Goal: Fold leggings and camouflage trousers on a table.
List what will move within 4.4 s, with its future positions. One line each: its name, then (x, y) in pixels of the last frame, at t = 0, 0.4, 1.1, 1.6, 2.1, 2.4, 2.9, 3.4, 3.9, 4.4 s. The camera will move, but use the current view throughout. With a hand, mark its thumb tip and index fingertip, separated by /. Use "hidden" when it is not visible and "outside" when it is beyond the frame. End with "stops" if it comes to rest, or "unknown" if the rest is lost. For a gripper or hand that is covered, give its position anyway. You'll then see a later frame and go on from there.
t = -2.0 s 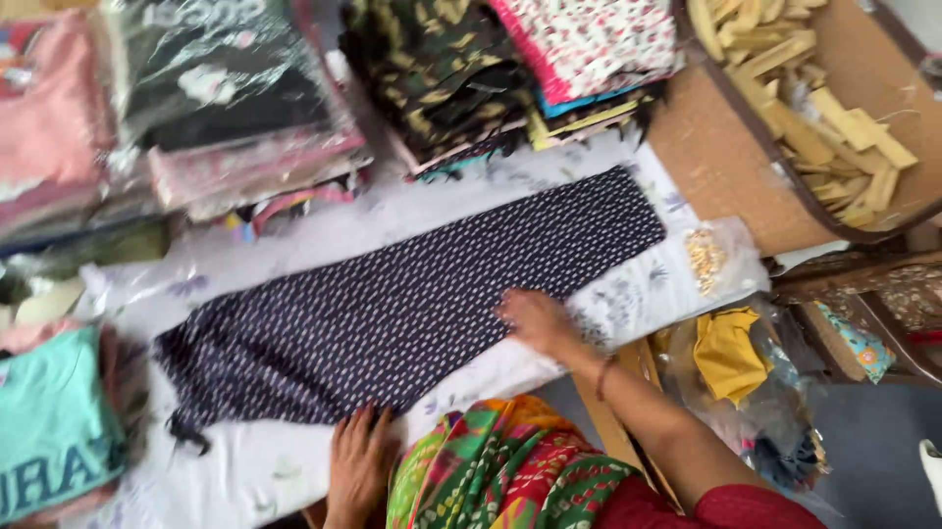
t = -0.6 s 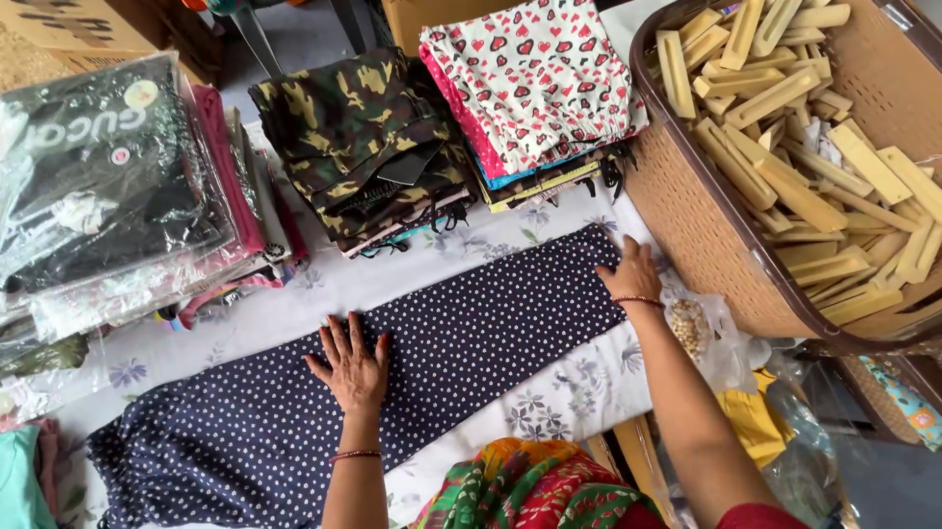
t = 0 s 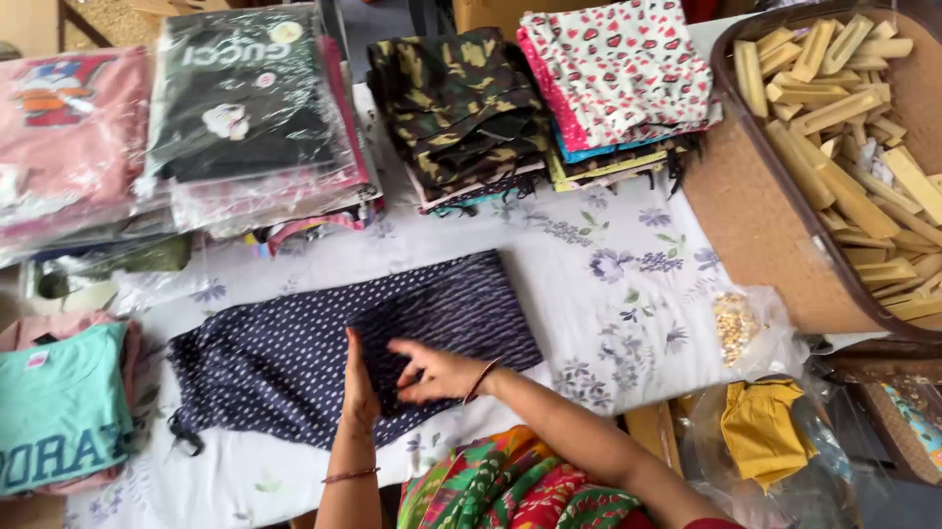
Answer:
navy polka-dot leggings: (361, 350) (346, 359) (343, 362) (327, 369) (328, 363) (328, 363) (328, 363) (328, 363) (338, 360) (326, 379)
left hand: (351, 330)/(389, 326) (331, 353)/(300, 321) (306, 392)/(284, 350) (261, 394)/(240, 356) (331, 358)/(312, 327) (367, 333)/(341, 301) (331, 364)/(297, 337) (376, 375)/(347, 344) (440, 402)/(428, 359) (497, 384)/(495, 381)
right hand: (414, 387)/(405, 338) (466, 328)/(465, 318) (428, 352)/(430, 329) (399, 351)/(400, 313) (442, 283)/(464, 255) (409, 319)/(415, 279) (389, 376)/(387, 329) (431, 371)/(436, 326) (468, 315)/(488, 288) (441, 288)/(434, 258)

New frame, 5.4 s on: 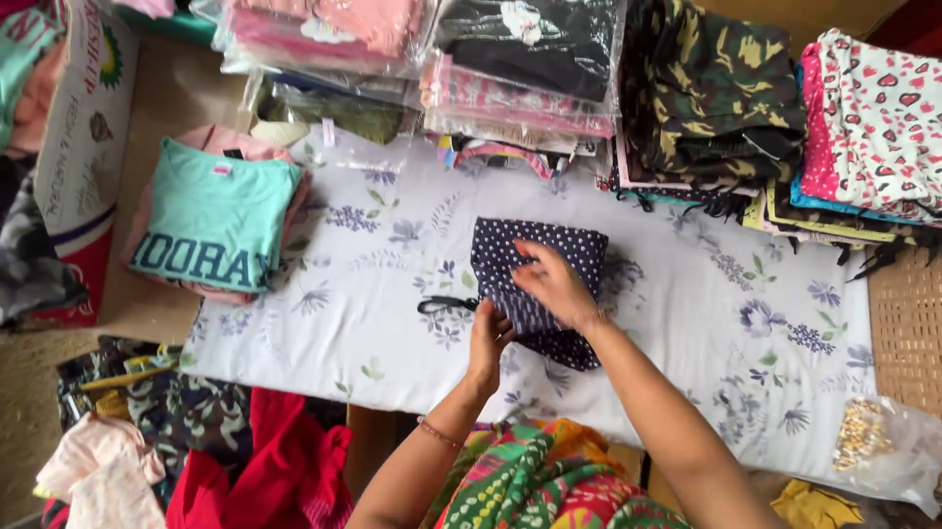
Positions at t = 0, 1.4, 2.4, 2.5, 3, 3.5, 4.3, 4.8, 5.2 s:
navy polka-dot leggings: (539, 287) (545, 311) (571, 293) (570, 287) (570, 295) (569, 296) (561, 273) (572, 286) (647, 284)
left hand: (493, 307)/(499, 302) (502, 288)/(479, 266) (539, 345)/(556, 323) (531, 341)/(541, 330) (501, 235)/(514, 226) (553, 261)/(525, 225) (516, 285)/(467, 260) (540, 308)/(505, 246) (618, 332)/(616, 261)
right hand: (517, 282)/(521, 247) (588, 279)/(597, 277) (626, 339)/(651, 315) (634, 341)/(658, 312) (631, 245)/(641, 238) (595, 278)/(616, 243) (610, 291)/(655, 274) (600, 306)/(625, 272) (666, 337)/(690, 283)

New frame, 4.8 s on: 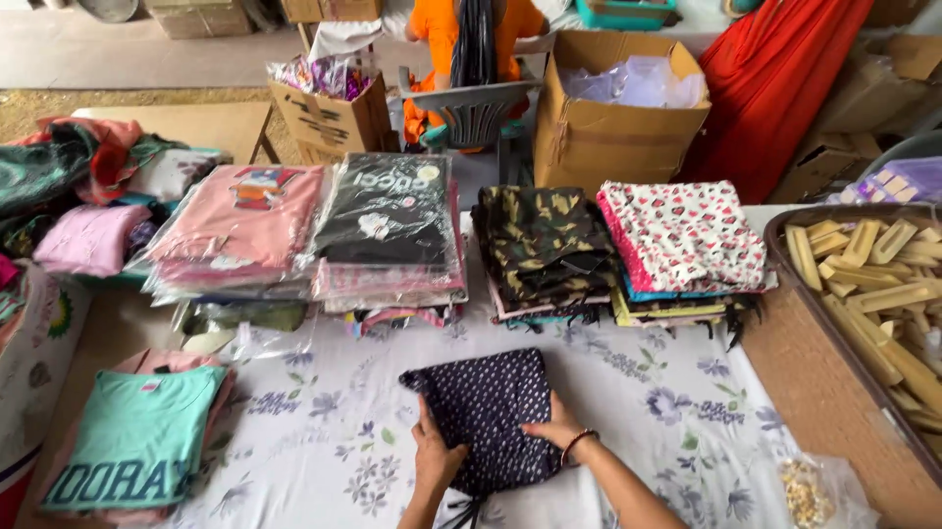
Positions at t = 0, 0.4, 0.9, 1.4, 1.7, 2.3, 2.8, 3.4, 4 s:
navy polka-dot leggings: (489, 416) (539, 391) (562, 204) (541, 238) stops
left hand: (464, 448)/(416, 396) (529, 449)/(504, 381) (521, 237)/(491, 187) (531, 230)/(514, 202) (531, 241)/(510, 217) (469, 429)/(445, 394) outside outside outside
right hand: (523, 428)/(537, 387) (572, 440)/(575, 382) (605, 216)/(617, 191) (531, 225)/(539, 205) (525, 236)/(533, 215) (560, 394)/(559, 376) (553, 403)/(576, 378) outside/(407, 518) (411, 489)/(410, 476)

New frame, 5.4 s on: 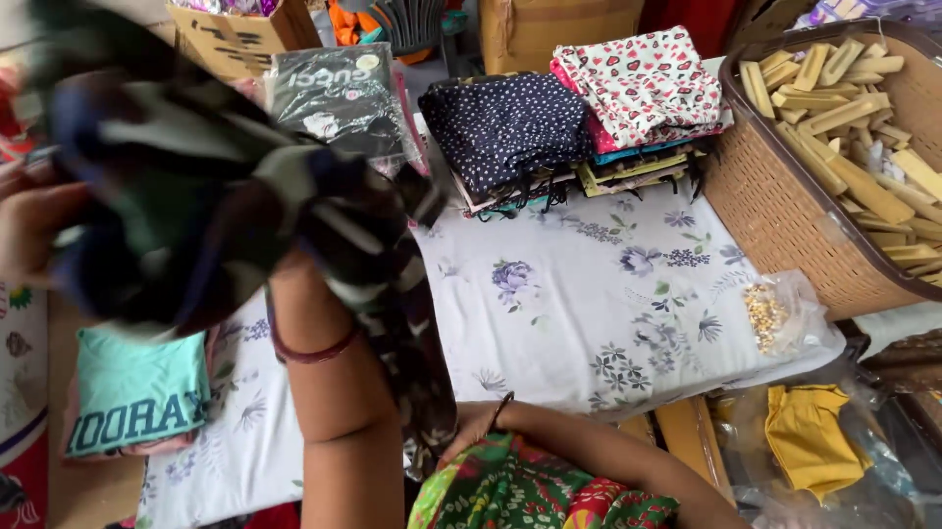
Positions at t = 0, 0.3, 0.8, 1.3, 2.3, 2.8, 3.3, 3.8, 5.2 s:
navy polka-dot leggings: (505, 125) (505, 125) (505, 125) (505, 125) (505, 125) (505, 125) (495, 130) (493, 114) (487, 136)
navy and green camouflage trousers: (280, 206) (292, 213) (528, 327) (519, 295) (519, 295) (519, 295) (519, 295) (519, 295) (391, 346)
stack of folded trousers with olive camouflage pair: (515, 188) (515, 188) (515, 188) (515, 188) (505, 213) (504, 191) stops
left hand: (348, 138)/(323, 127) (282, 210)/(258, 183) (381, 400)/(361, 354) (459, 218)/(444, 218) (454, 205)/(438, 204) (526, 176)/(514, 157) (529, 153)/(505, 123) (520, 155)/(498, 128) (249, 397)/(203, 392)
right hand: (446, 457)/(428, 448) (451, 441)/(420, 411) (684, 316)/(683, 283) (539, 253)/(539, 239) (513, 232)/(547, 222) (550, 128)/(554, 123) (518, 103)/(525, 90) (534, 98)/(549, 71) (526, 345)/(533, 328)

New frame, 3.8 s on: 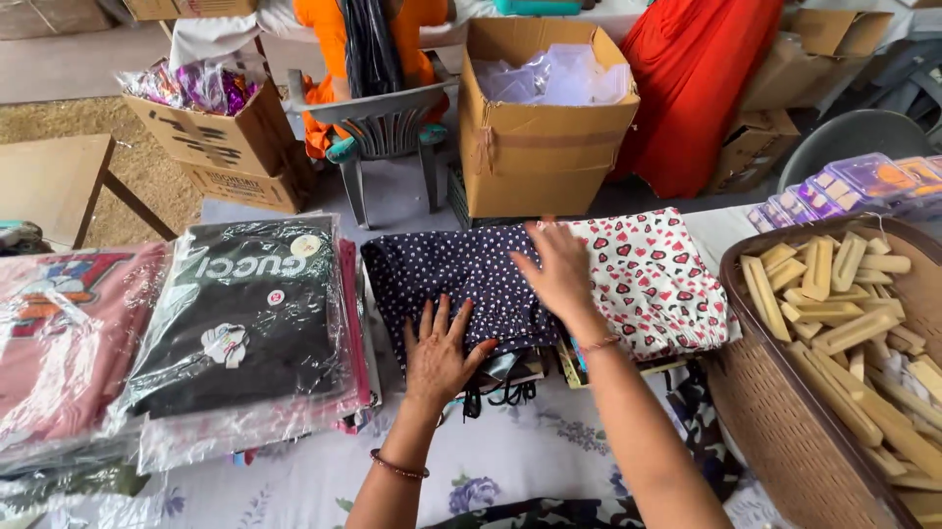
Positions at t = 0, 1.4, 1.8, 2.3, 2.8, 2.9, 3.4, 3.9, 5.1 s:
navy polka-dot leggings: (459, 289) (451, 313) stops
navy and green camouflage trousers: (567, 514) outside outside outside outside outside outside outside outside
left hand: (494, 344)/(467, 302) outside outside outside outside outside outside outside outside
right hand: (513, 261)/(531, 230) outside outside (629, 507)/(632, 476) (703, 445)/(702, 432) (677, 417)/(685, 396) outside/(576, 518) (620, 522)/outside (590, 451)/(606, 436)

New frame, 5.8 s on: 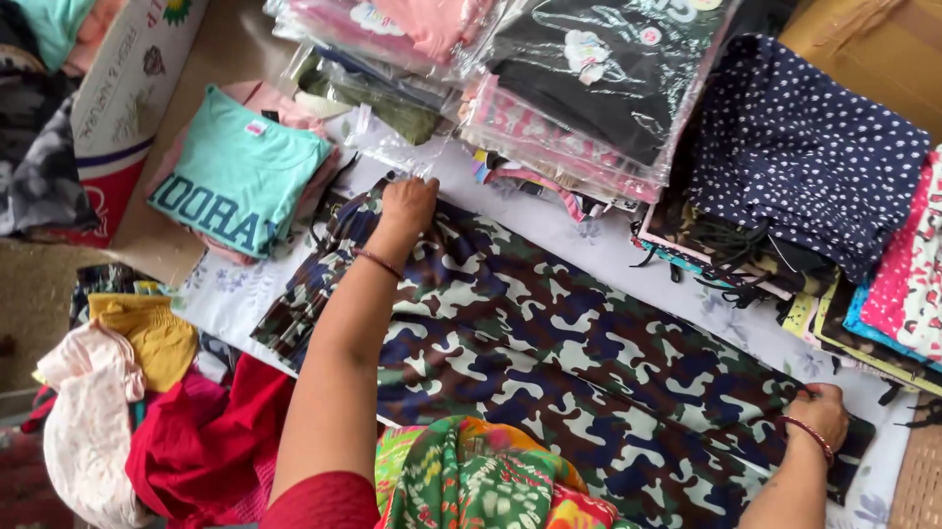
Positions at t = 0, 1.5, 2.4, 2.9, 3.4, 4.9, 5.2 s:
navy and green camouflage trousers: (537, 345) (507, 311) (517, 311) stops
left hand: (424, 192)/(425, 191) (300, 260)/(278, 234) (498, 378)/(508, 338) (502, 413)/(516, 370) (483, 374)/(486, 330) (498, 314)/(495, 299) (502, 330)/(487, 300)
right hand: (804, 391)/(816, 385) (687, 440)/(723, 434) (606, 409)/(642, 383) (599, 407)/(636, 380) (553, 423)/(577, 386) (696, 442)/(746, 426) (713, 463)/(759, 443)

